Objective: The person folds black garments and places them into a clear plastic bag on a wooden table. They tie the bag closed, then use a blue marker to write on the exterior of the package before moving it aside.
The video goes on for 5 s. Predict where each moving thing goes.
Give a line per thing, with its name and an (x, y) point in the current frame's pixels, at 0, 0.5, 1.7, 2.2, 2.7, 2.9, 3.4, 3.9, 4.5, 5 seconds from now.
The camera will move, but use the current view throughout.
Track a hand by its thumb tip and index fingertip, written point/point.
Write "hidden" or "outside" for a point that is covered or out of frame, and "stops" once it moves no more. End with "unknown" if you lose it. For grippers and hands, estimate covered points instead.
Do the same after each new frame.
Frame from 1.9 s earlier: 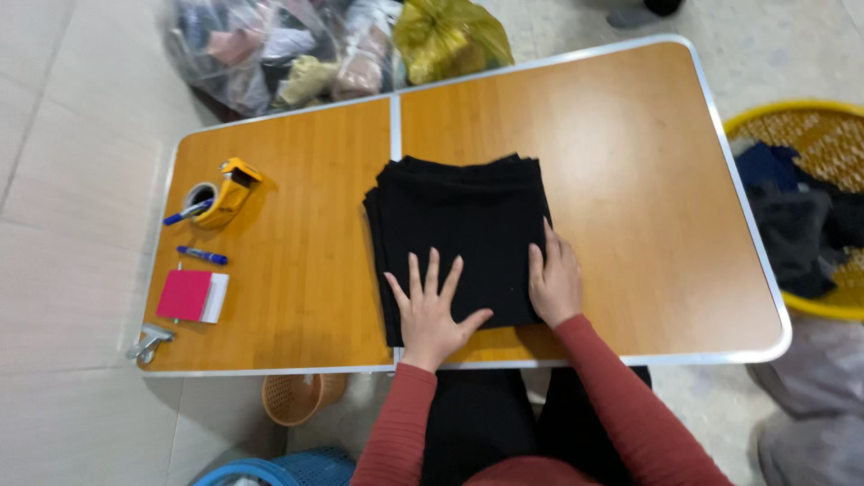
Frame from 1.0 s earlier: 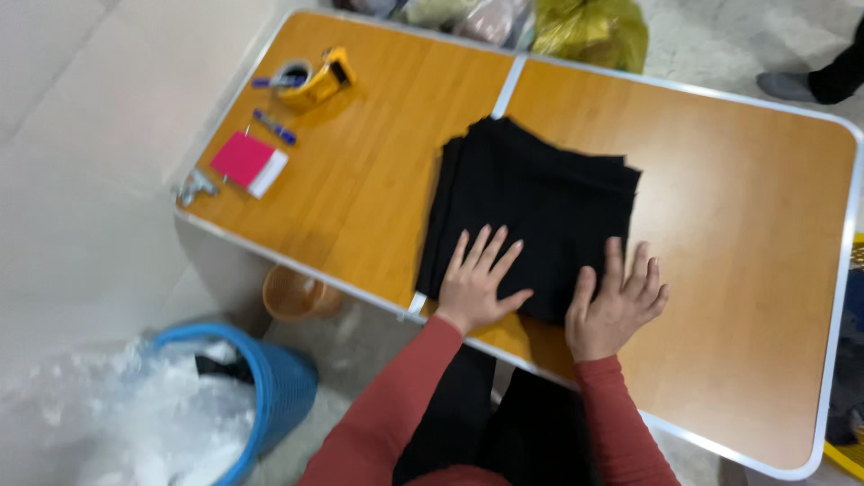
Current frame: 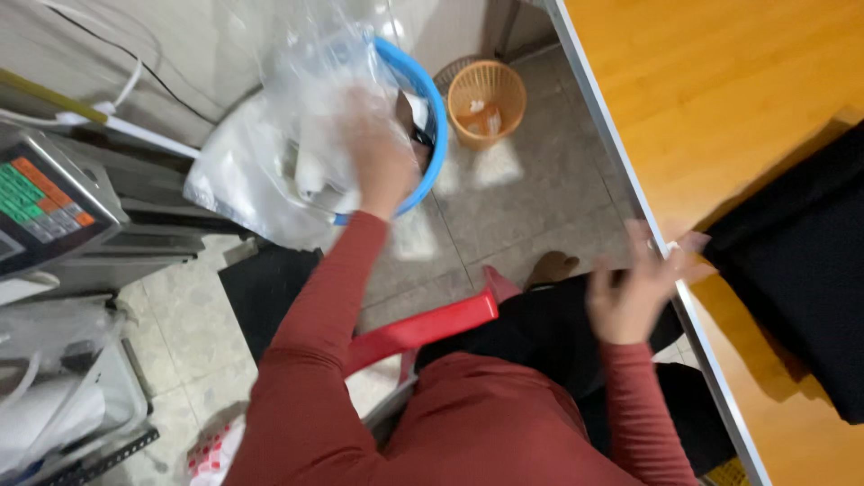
clear plastic bag: (324, 81) (528, 52) outside outside outside outside outside outside outside outside
left hand: (403, 129)/(380, 85) (559, 149)/(571, 134) (669, 355)/(686, 356) (655, 319)/(665, 322) outside (757, 371)/(779, 369) (659, 267)/(673, 246) (810, 461)/(821, 436) (820, 347)/(812, 319) (795, 415)/(819, 409)
right hand: (607, 259)/(638, 223) (634, 244)/(653, 199) outside outside outside outside outside outside outside outside

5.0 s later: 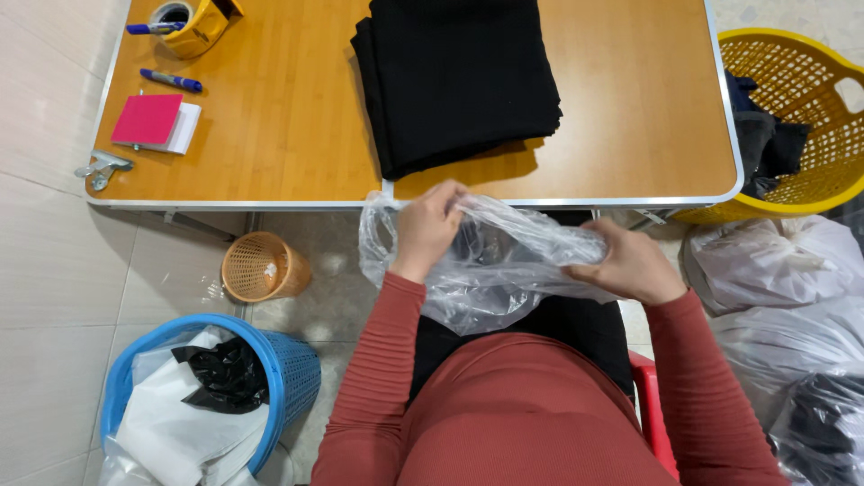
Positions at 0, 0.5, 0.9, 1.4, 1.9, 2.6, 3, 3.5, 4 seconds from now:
clear plastic bag: (483, 261) (518, 262) (514, 269) (507, 270) (508, 279) stops
left hand: (463, 209)/(467, 190) (488, 319)/(501, 235) (500, 287)/(463, 234) (455, 223)/(429, 215) (455, 291)/(471, 221) (437, 298)/(449, 223) (456, 275)/(457, 233) (472, 278)/(471, 229) (486, 314)/(505, 249)
right hand: (565, 271)/(588, 229) (636, 199)/(611, 214) (625, 234)/(598, 235) (620, 287)/(640, 249) (591, 219)/(583, 206) (573, 272)/(557, 234) (545, 275)/(541, 256) (565, 308)/(535, 273) (565, 228)/(586, 205)

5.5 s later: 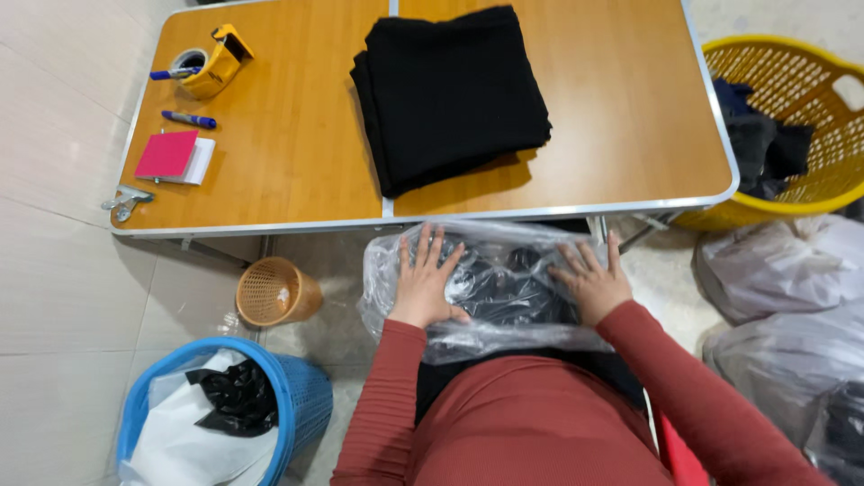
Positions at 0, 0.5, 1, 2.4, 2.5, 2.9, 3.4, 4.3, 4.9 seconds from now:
clear plastic bag: (497, 290) (491, 279) (473, 282) (559, 112) (557, 130) (548, 157) (557, 149) (534, 174) (535, 153)
stack of folded black garments: (452, 99) (452, 99) (443, 88) (326, 165) stops
left hand: (466, 324)/(463, 243) (473, 236)/(466, 198) (459, 145)/(480, 89) (530, 122)/(541, 112) (535, 137)/(536, 113) (535, 147)/(541, 120) (534, 173)/(548, 145) (561, 206)/(563, 160) (548, 210)/(555, 158)
right hand: (579, 298)/(545, 260) (554, 277)/(541, 231) (558, 272)/(509, 230) (562, 162)/(577, 155) (538, 199)/(551, 201) (581, 166)/(576, 160) (579, 176)/(582, 131) (585, 153)/(604, 146) (590, 94)/(627, 32)

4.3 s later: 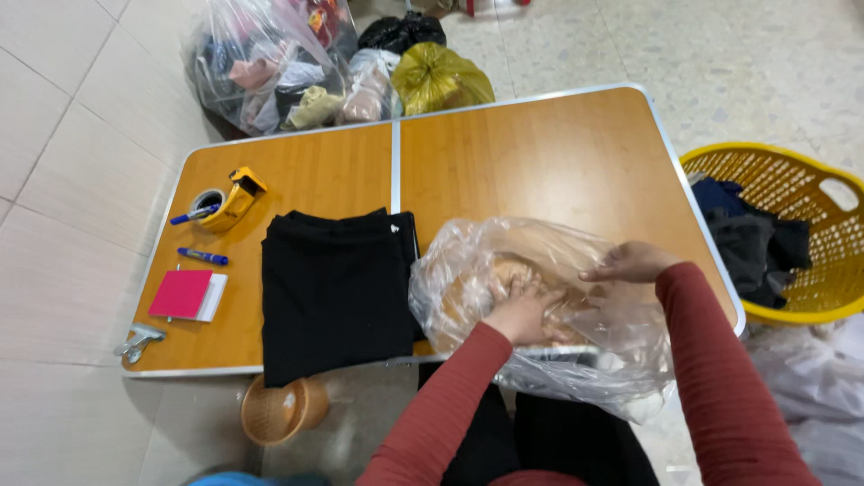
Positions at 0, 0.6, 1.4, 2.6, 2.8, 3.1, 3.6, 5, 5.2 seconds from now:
clear plastic bag: (540, 304) (536, 287) (539, 292) (518, 303) stops
stack of folded black garments: (335, 293) (335, 293) (335, 293) (335, 293) (335, 293) (335, 293) (335, 293) (325, 283) (318, 283)
left hand: (570, 341)/(567, 288) (557, 339)/(559, 282) (534, 310)/(536, 286) (402, 347)/(370, 302) (413, 365)/(379, 295) (407, 349)/(377, 298) (404, 335)/(374, 294) (333, 308)/(330, 304) (305, 314)/(305, 309)
right hand: (588, 278)/(606, 265) (586, 229)/(615, 176) (568, 315)/(590, 267) (424, 324)/(441, 281) (404, 338)/(418, 287) (402, 337)/(414, 290) (410, 335)/(408, 290) (390, 322)/(399, 295) (389, 318)/(398, 294)

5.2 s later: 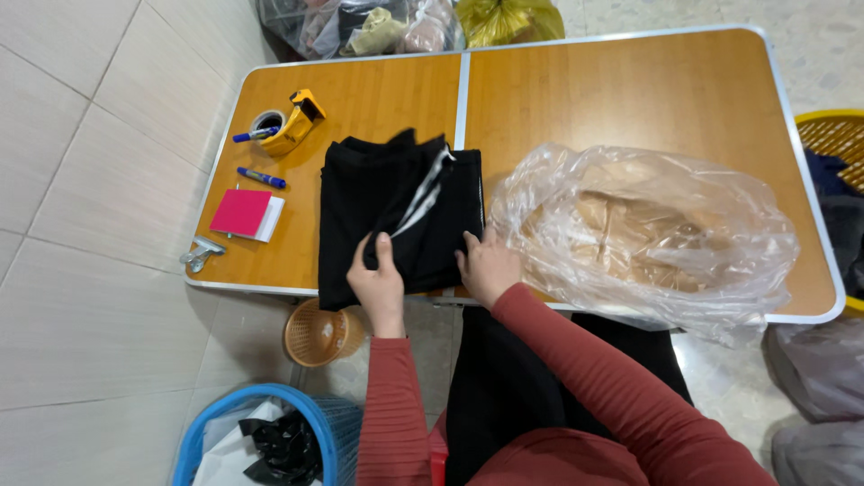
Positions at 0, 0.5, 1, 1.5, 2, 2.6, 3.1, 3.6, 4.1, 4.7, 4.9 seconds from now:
clear plastic bag: (641, 236) (641, 236) (641, 236) (641, 236) (641, 236) (641, 236) (597, 212) (625, 212) (659, 213) (586, 221) (577, 215)
stack of folded black garments: (378, 213) (387, 209) (390, 226) (474, 208) (659, 243) (694, 237) (692, 230) (697, 233) (736, 232) (719, 241) (719, 241)
left hand: (380, 235)/(376, 231) (439, 279)/(422, 239) (349, 247)/(317, 246) (410, 227)/(381, 220) (588, 228)/(568, 213) (654, 336)/(671, 270) (642, 273)/(646, 257) (675, 323)/(664, 263) (689, 324)/(689, 266) (597, 321)/(601, 285) (544, 307)/(565, 247)
right hand: (457, 253)/(467, 230) (414, 217)/(448, 205) (418, 235)/(458, 206) (550, 230)/(591, 177) (701, 259)/(737, 249) (708, 312)/(739, 259) (723, 337)/(748, 316) (745, 354)/(748, 346) (768, 340)/(772, 333) (661, 344)/(666, 327) (672, 360)/(682, 341)

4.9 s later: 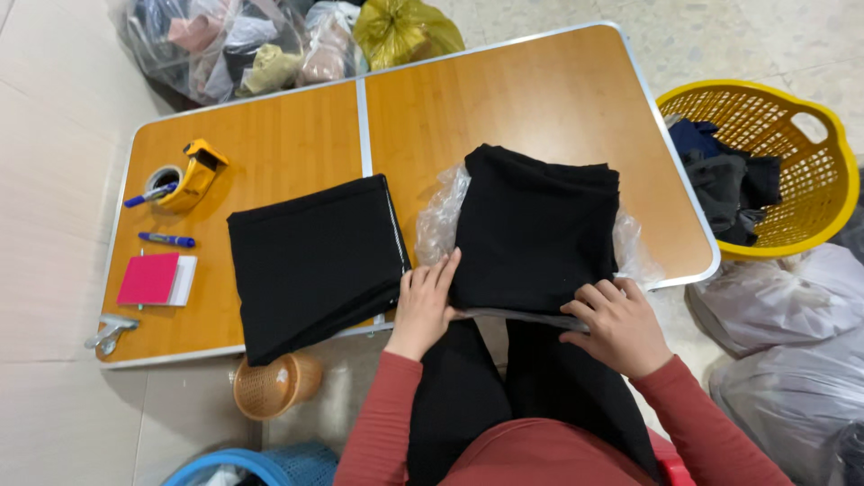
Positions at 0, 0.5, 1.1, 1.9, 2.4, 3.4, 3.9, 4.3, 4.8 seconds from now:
clear plastic bag: (439, 223) (441, 233) (437, 237) (461, 306) (500, 313) stops
stack of folded black garments: (536, 232) (536, 232) (536, 232) (536, 232) (518, 220) (556, 190) (525, 206) (508, 222) (515, 214)
left hand: (455, 308)/(455, 249) (438, 290)/(445, 292) (453, 316)/(451, 288) (414, 291)/(421, 286) (510, 285)/(502, 246) (560, 206)/(561, 173) (556, 211)/(549, 167) (489, 180)/(463, 131) (486, 192)/(476, 180)
right hand: (567, 332)/(572, 312) (521, 333)/(515, 299) (512, 333)/(508, 284) (517, 325)/(524, 317) (549, 307)/(548, 300) (591, 160)/(590, 164) (581, 175)/(579, 141) (496, 162)/(494, 157) (494, 129)/(501, 127)

